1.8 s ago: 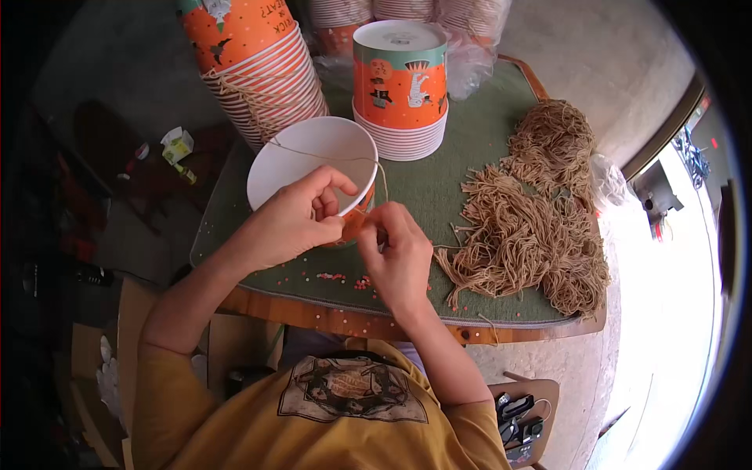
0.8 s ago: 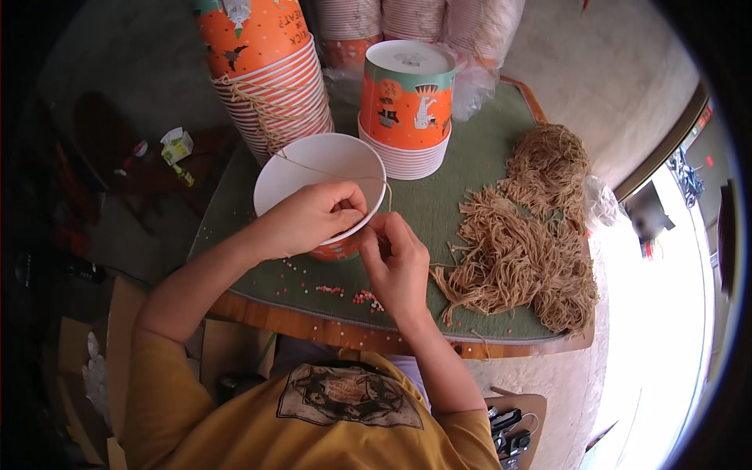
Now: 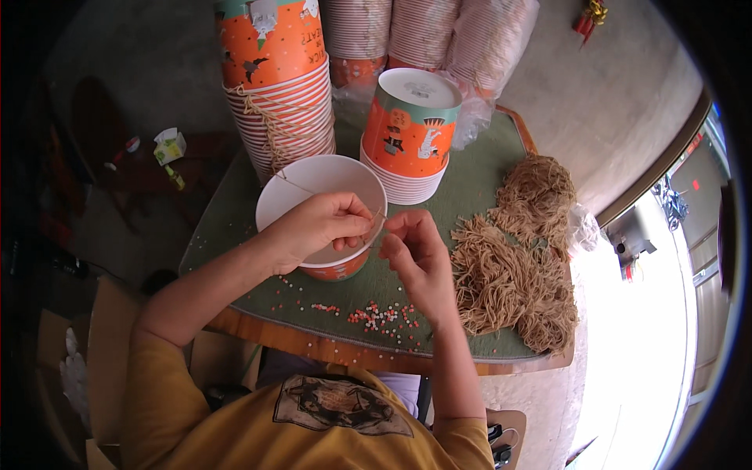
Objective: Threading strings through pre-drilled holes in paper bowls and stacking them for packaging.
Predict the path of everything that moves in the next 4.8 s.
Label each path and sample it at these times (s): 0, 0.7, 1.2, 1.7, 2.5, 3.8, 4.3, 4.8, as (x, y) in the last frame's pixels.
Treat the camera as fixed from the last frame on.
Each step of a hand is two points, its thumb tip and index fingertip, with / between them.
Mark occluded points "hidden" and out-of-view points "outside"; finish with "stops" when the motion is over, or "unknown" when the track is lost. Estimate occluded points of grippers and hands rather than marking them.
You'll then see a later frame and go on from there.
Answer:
piece of tan twine: (353, 208) (343, 198) (324, 195) (337, 203) (333, 204) (339, 207) (338, 203) (357, 224)
left hand: (365, 231)/(369, 227) (384, 230)/(382, 240) (373, 229)/(382, 228) (375, 240)/(381, 226) (375, 238)/(374, 231) (380, 238)/(379, 212) (369, 237)/(376, 218) (336, 279)/(336, 269)
right hand: (386, 238)/(387, 231) (388, 244)/(395, 234) (383, 248)/(385, 245) (386, 245)/(392, 242) (380, 252)/(393, 248) (389, 247)/(396, 243) (384, 262)/(392, 260) (372, 289)/(376, 278)

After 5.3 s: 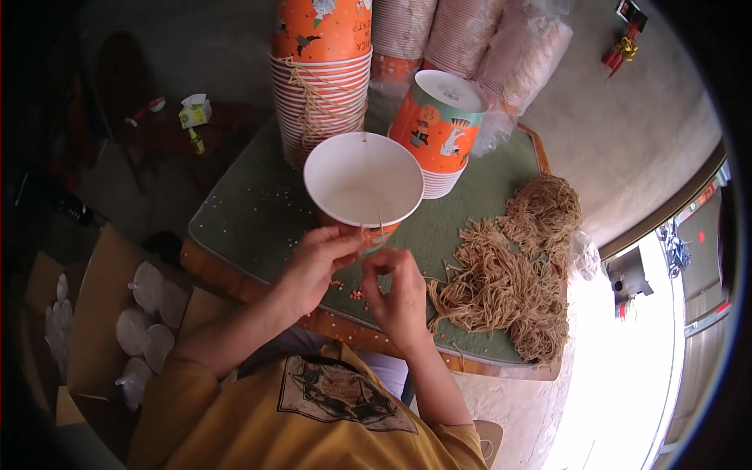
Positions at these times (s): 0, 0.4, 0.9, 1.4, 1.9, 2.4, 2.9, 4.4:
orange paper bowl: (363, 188) (386, 193) (387, 191) outside outside (329, 9) (325, 15) (327, 27)
orange paper bowl: (438, 121) (438, 121) (438, 121) (438, 121) (438, 121) (438, 121) (438, 121) (578, 101)
piece of tan twine: (378, 217) (386, 233) (392, 235) hidden hidden hidden hidden hidden
left hand: (360, 234)/(372, 231) (361, 235)/(374, 237) (348, 223)/(354, 229) (265, 7)/outside (308, 0)/outside (311, 27)/(284, 5) (315, 36)/(282, 12) (448, 70)/(450, 54)
right hand: (367, 270)/(378, 260) (357, 273)/(362, 262) (408, 241)/(409, 225) outside (390, 9)/(391, 14) (381, 22)/(378, 22) (374, 26)/(371, 28) (623, 126)/(623, 129)

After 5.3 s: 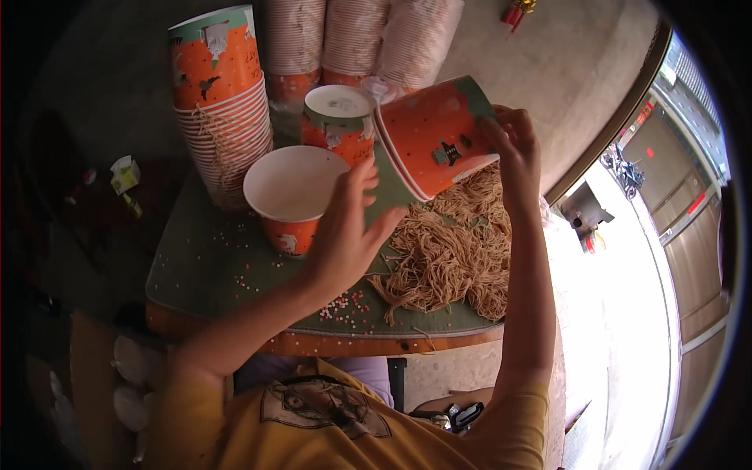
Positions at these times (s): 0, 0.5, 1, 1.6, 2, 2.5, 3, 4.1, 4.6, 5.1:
orange paper bowl: (296, 200) (296, 200) (296, 200) (296, 200) (286, 191) (268, 220) (268, 220) (256, 227) (259, 225) (253, 227)
orange paper bowl: (402, 153) (418, 145) (416, 175) (383, 198) stops
orange paper bowl: (439, 135) (469, 154) (458, 157) (441, 162) stops
piece of tan twine: hidden hidden hidden hidden (395, 268) (368, 294) (365, 308) (290, 266) (294, 266) (289, 259)
left hand: (392, 211)/(380, 172) (408, 162)/(396, 164) (428, 246)/(434, 234) (385, 245)/(393, 227) (285, 224)/(288, 202) (273, 300)/(265, 253) (288, 308)/(279, 296) (262, 266)/(281, 243) (280, 257)/(278, 260) (281, 254)/(282, 261)
right hand: (488, 120)/(494, 124) (507, 160)/(502, 156) (467, 184)/(459, 188) (472, 199)/(468, 194) (390, 273)/(394, 266) (298, 303)/(301, 295) (294, 302)/(290, 302) (294, 269)/(299, 268) stops

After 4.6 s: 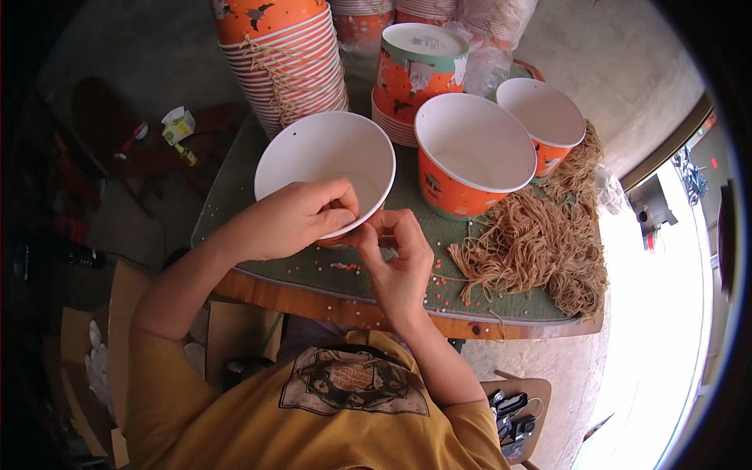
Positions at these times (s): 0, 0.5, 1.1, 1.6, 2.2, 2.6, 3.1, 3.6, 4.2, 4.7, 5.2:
piece of tan twine: (365, 228) (361, 220) (367, 188) (378, 200) (392, 191) (401, 199) (395, 201) (402, 213) (396, 216) (389, 224) (384, 214)
left hand: (349, 216)/(346, 220) (351, 213)/(351, 221) (353, 191)/(360, 180) (368, 205)/(368, 209) (382, 210)/(377, 219) (390, 196)/(389, 211) (381, 203)/(395, 192) (381, 217)/(400, 179) (375, 218)/(375, 206) (372, 215)/(370, 208) (366, 202)/(374, 190)
right hand: (363, 230)/(375, 227) (360, 227)/(369, 227) (364, 206)/(370, 198) (382, 204)/(383, 198) (406, 162)/(391, 157) (392, 217)/(405, 215) (405, 217)/(399, 216) (396, 218)/(404, 215) (391, 221)/(403, 216) (385, 227)/(398, 224) (393, 218)/(396, 218)

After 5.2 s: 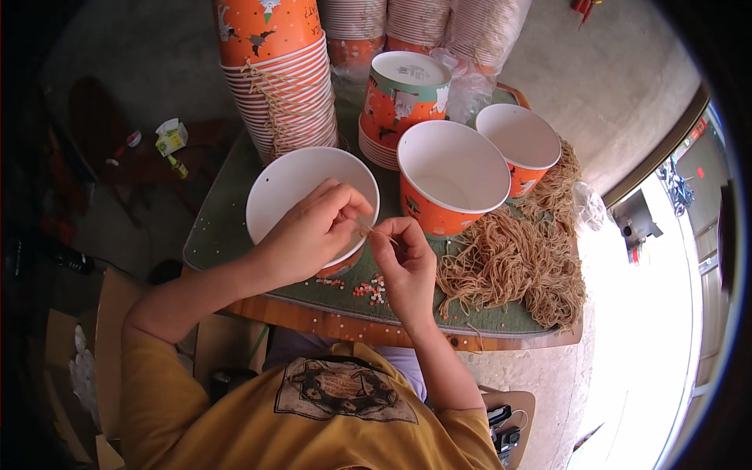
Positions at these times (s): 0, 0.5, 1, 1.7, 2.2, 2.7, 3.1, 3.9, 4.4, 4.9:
left hand: (351, 221)/(359, 210) (360, 231)/(360, 224) (364, 230)/(366, 212) (352, 216)/(350, 213) (349, 228)/(352, 228) (357, 218)/(363, 227) (358, 228)/(358, 230) (352, 237)/(359, 227) (359, 242)/(359, 237) (358, 239)/(362, 234)

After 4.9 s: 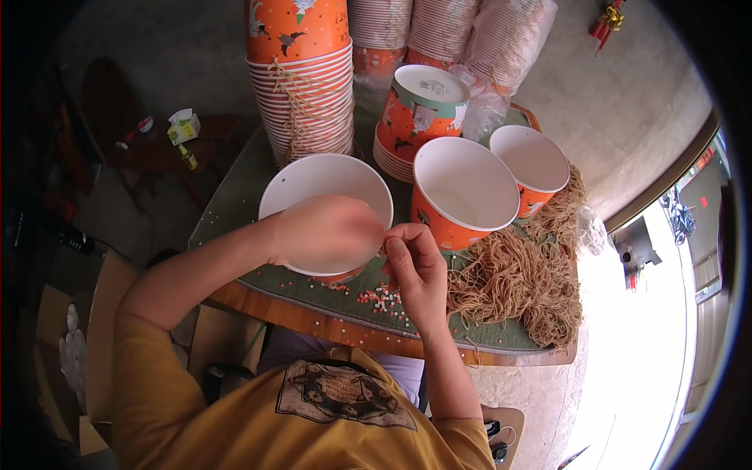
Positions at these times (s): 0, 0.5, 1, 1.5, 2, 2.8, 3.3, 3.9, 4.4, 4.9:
piece of tan twine: (384, 242) (380, 240) (375, 236) (372, 239) (379, 237) (379, 246) (376, 257) stops
left hand: (368, 246)/(372, 242) (364, 241)/(371, 235) (368, 252)/(372, 230) (360, 235)/(361, 229) (370, 240)/(363, 225) (367, 249)/(370, 234) (364, 242)/(364, 243) (361, 231)/(361, 234) (358, 229)/(359, 230) (358, 226)/(358, 227)
right hand: (393, 241)/(386, 237) (387, 244)/(384, 244) (382, 243)/(383, 242) (373, 250)/(378, 249) (387, 242)/(386, 245) (389, 248)/(388, 245) (390, 259)/(387, 258) (381, 270)/(379, 270) (369, 268)/(382, 262) (385, 277)/(384, 276)

